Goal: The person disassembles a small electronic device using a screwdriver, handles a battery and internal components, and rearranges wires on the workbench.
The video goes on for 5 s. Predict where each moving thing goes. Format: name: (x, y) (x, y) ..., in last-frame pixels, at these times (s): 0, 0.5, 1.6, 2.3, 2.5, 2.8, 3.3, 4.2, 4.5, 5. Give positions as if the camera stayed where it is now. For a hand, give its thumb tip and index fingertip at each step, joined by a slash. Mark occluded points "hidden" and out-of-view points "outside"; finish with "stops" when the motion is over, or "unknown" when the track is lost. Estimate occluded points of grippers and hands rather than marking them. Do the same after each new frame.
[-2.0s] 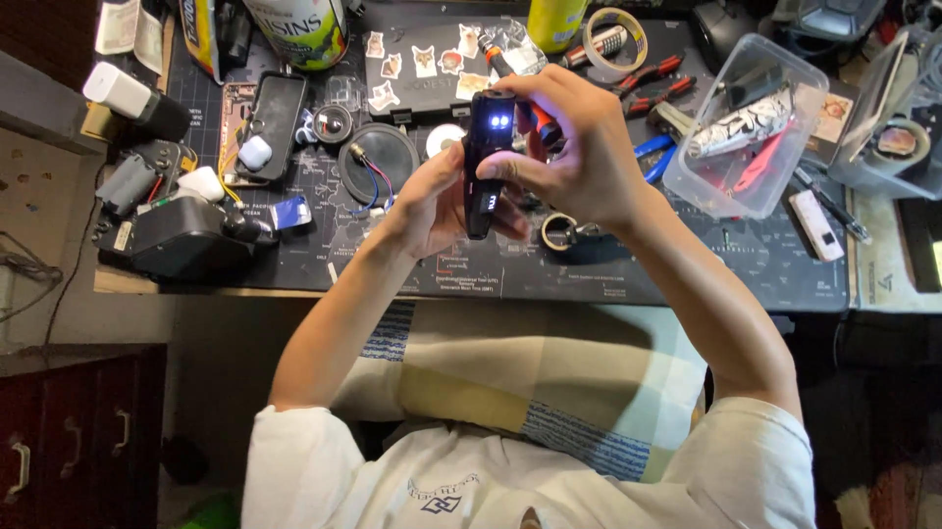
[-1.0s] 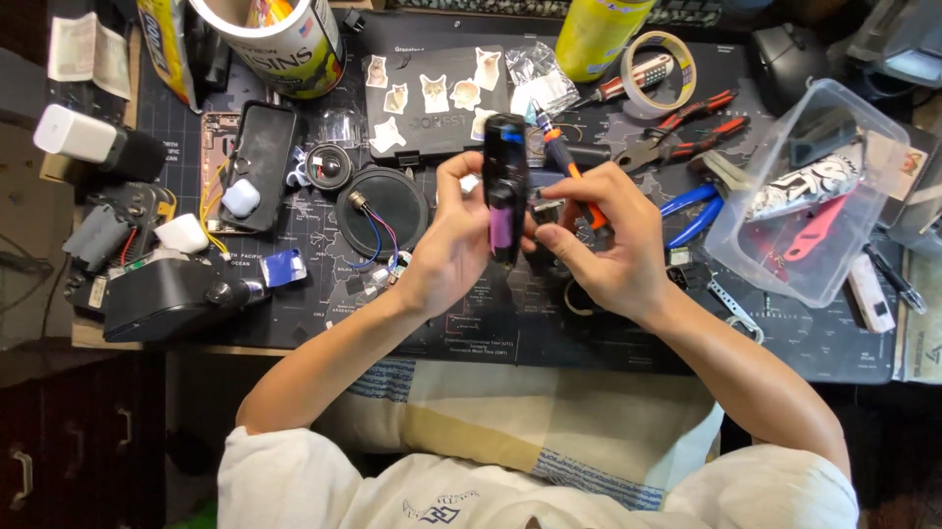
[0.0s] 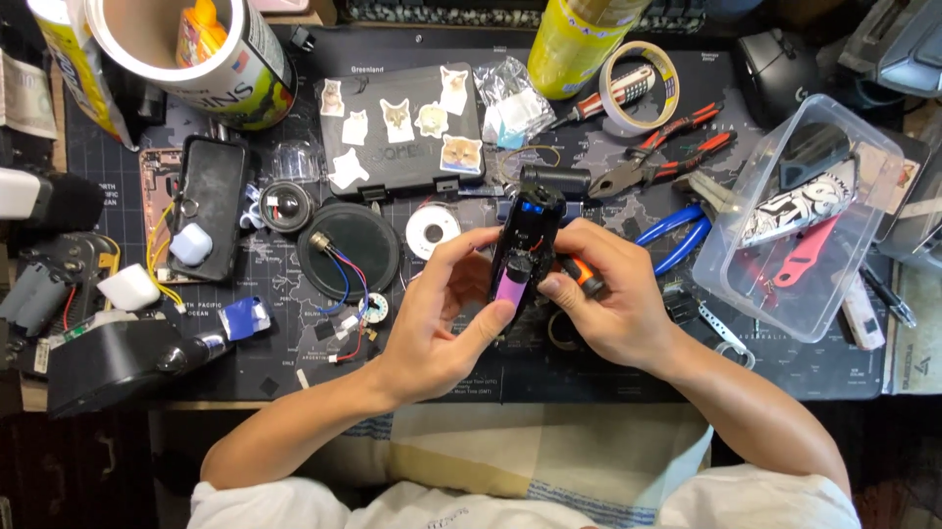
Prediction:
black device body with pink battery: (523, 250) (520, 254) (513, 256) (517, 266) (520, 266) (521, 269) (525, 272) stops
orange and black screwdriver: (574, 267) (573, 271) (564, 262) (591, 178) (583, 186) (584, 190) (588, 195) (585, 186) stops
left hand: (508, 305)/(496, 229) (508, 298)/(503, 220) (502, 300)/(490, 256) (498, 314)/(491, 260) (501, 314)/(494, 262) (502, 313)/(496, 260) (501, 315)/(499, 264) (504, 318)/(495, 227) (508, 322)/(511, 241) (502, 322)/(510, 251)
right hand: (540, 270)/(531, 245) (540, 269)/(531, 243) (534, 271)/(528, 244) (542, 270)/(563, 190) (544, 265)/(561, 196) (550, 262)/(563, 198) (555, 267)/(574, 200) (565, 267)/(579, 202) stops

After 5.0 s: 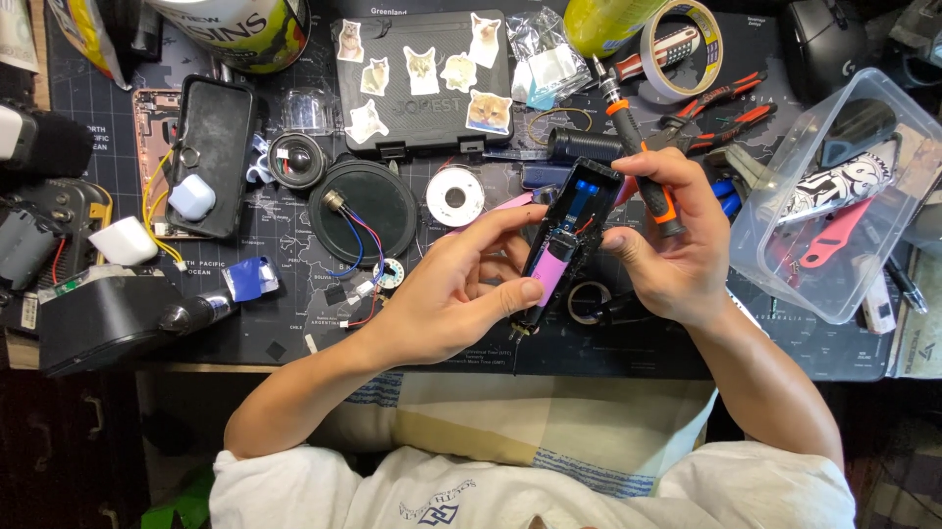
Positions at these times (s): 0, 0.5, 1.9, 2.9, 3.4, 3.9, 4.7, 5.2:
orange and black screwdriver: (633, 150) (631, 150) (654, 205) (666, 201) (668, 198) (666, 198) (658, 194) (675, 201)
left hand: (538, 289)/(547, 215) (538, 285)/(548, 211) (535, 245)/(538, 213) (537, 248)/(540, 215) (541, 261)/(540, 216) (550, 266)/(547, 218) (548, 263)/(546, 222) (542, 262)/(538, 215)
right hand: (612, 240)/(625, 167) (607, 216)/(622, 165) (590, 246)/(637, 194) (585, 260)/(636, 206) (590, 260)/(640, 202) (588, 264)/(637, 208) (573, 265)/(627, 209) (592, 280)/(651, 222)

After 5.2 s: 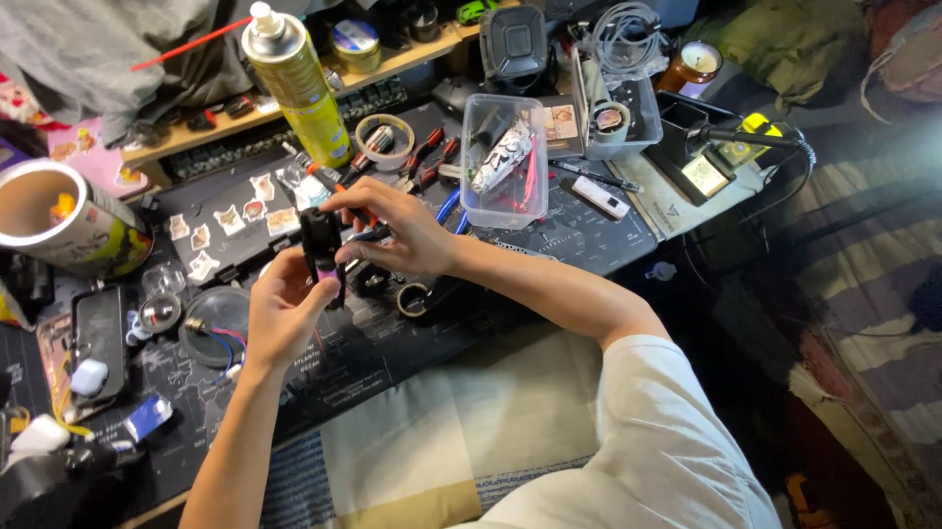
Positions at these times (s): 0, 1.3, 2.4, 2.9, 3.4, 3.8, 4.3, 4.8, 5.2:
black device body with pink battery: (322, 253) (320, 256) (324, 262) (338, 258) (256, 268) (119, 353) (176, 379) (306, 354) (342, 340)
orange and black screwdriver: (333, 188) (337, 196) (329, 189) (336, 186) (362, 187) (391, 192) (401, 227) (409, 282) (409, 282)
left hand: (341, 281)/(326, 256) (346, 276)/(338, 248) (316, 284)/(312, 238) (331, 288)/(320, 257) (262, 296)/(233, 282) (149, 366)/(76, 340) (187, 399)/(186, 369) (318, 373)/(313, 336) (344, 361)/(330, 316)
right hand: (334, 257)/(324, 203) (333, 263)/(320, 208) (337, 230)/(326, 200) (341, 218)/(329, 196) (359, 201)/(355, 187) (390, 204)/(401, 197) (413, 248)/(389, 211) (444, 271)/(418, 250) (484, 295)/(445, 264)

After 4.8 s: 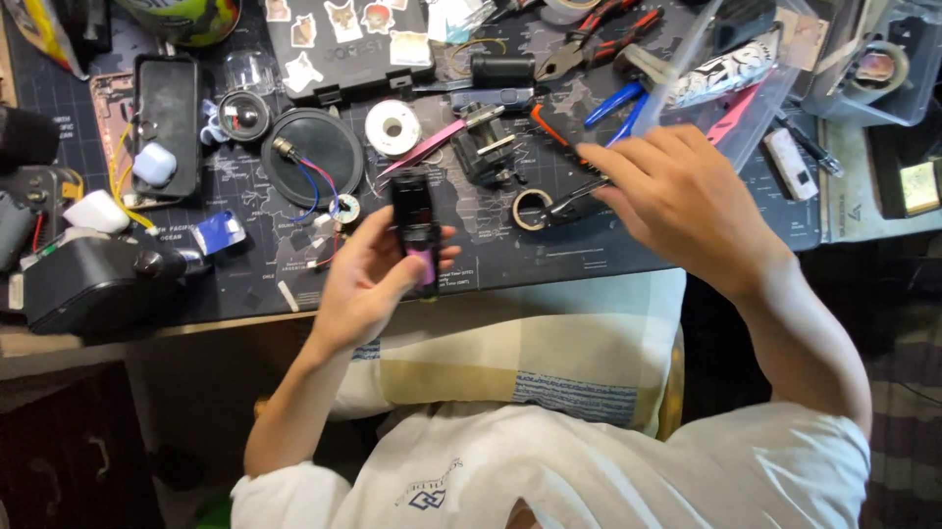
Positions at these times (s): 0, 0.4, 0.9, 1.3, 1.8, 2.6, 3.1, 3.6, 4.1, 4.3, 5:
black device body with pink battery: (417, 232) (459, 230) (466, 223) (475, 244) (485, 241) (495, 236) (499, 235) (494, 238) stops
black casing half with motor: (580, 206) (580, 206) (583, 212) (635, 231) (710, 200) (693, 198) (671, 184) (681, 218) (686, 217) (685, 208) (646, 225)
small green circuit board: hidden hidden (621, 171) (634, 170) (645, 172) (618, 181) (602, 186) (608, 187) (606, 178) (593, 179) (558, 172)
left hand: (427, 260)/(427, 213) (457, 256)/(450, 195) (471, 270)/(464, 209) (460, 263)/(465, 226) (468, 264)/(474, 226) (486, 258)/(487, 217) (492, 265)/(490, 221) (491, 265)/(488, 223) (488, 268)/(485, 226) (487, 269)/(484, 227) (480, 264)/(480, 223)
right hand: (598, 191)/(584, 155) (615, 230)/(595, 179) (611, 209)/(595, 195) (626, 215)/(624, 200) (677, 211)/(698, 177) (683, 227)/(673, 165) (639, 207)/(657, 160) (598, 186)/(662, 178) (603, 177)/(643, 187) (604, 172)/(637, 184) (591, 176)/(627, 188)

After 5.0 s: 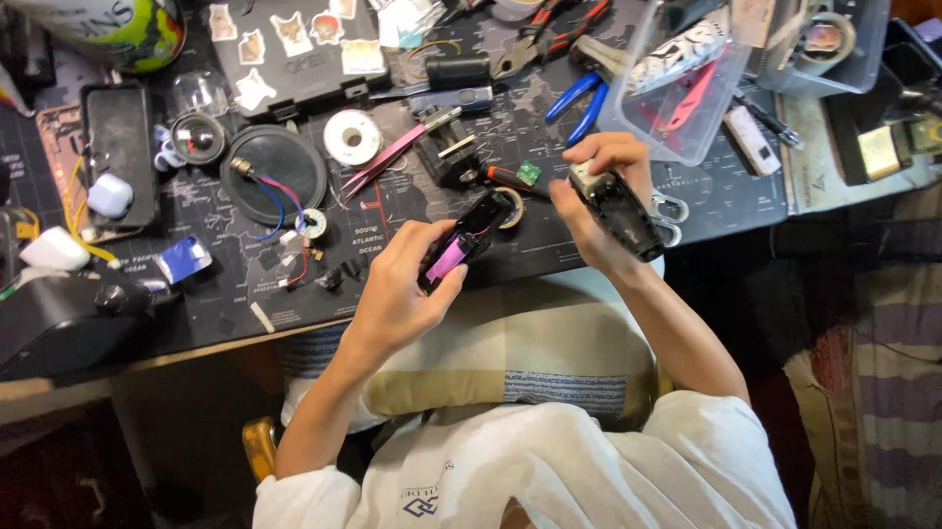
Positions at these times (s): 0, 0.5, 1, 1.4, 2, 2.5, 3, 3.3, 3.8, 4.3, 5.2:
black device body with pink battery: (462, 240) (458, 241) (457, 234) (459, 235) (450, 232) (455, 236) (446, 237) (442, 239) (458, 238) (454, 242) (425, 263)
black casing half with motor: (617, 212) (523, 264) (503, 274) (502, 274) (480, 240) (474, 201) (529, 199) (518, 230) (499, 239) (483, 238) (489, 241)
left hand: (458, 265)/(453, 225) (438, 260)/(438, 228) (436, 255)/(439, 225) (443, 258)/(438, 225) (438, 256)/(433, 224) (463, 252)/(452, 226) (426, 260)/(430, 226) (415, 261)/(442, 239) (437, 272)/(447, 245) (437, 271)/(452, 235) (423, 285)/(412, 263)
right hand: (558, 167)/(595, 176) (528, 245)/(529, 230) (511, 250)/(521, 229) (515, 257)/(515, 229) (498, 248)/(484, 205) (519, 191)/(482, 191) (521, 234)/(512, 202) (506, 251)/(494, 214) (492, 255)/(485, 217) (485, 256)/(476, 215) (485, 258)/(476, 220)

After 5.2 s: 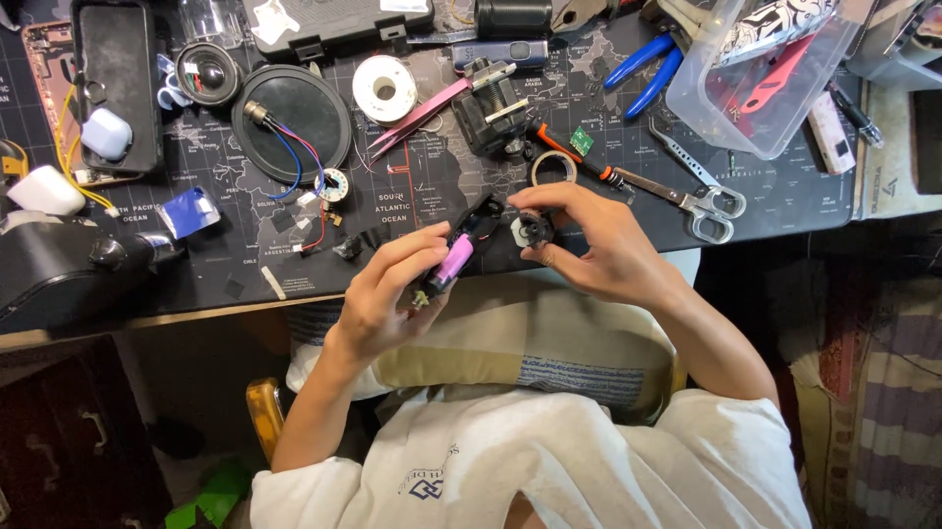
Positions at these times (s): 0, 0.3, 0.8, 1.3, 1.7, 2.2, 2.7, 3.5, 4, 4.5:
black device body with pink battery: (461, 250) (456, 224) (464, 209) (461, 222) (462, 223) (463, 225) (474, 241) (473, 236) (473, 233) (474, 218)
black casing half with motor: (531, 229) (522, 223) (515, 230) (506, 242) (503, 246) stops
left hand: (455, 273)/(447, 250) (423, 253)/(442, 224) (457, 235)/(455, 223) (450, 225)/(456, 220) (457, 226)/(458, 222) (465, 219)/(454, 220) (476, 222)/(469, 229) (474, 232)/(475, 230) (469, 225)/(463, 230) (467, 225)/(455, 224)
right hand: (524, 247)/(520, 205) (522, 253)/(509, 200) (523, 255)/(510, 209) (522, 261)/(506, 210) (518, 260)/(504, 213) (524, 264)/(507, 222) (528, 258)/(518, 219) stops

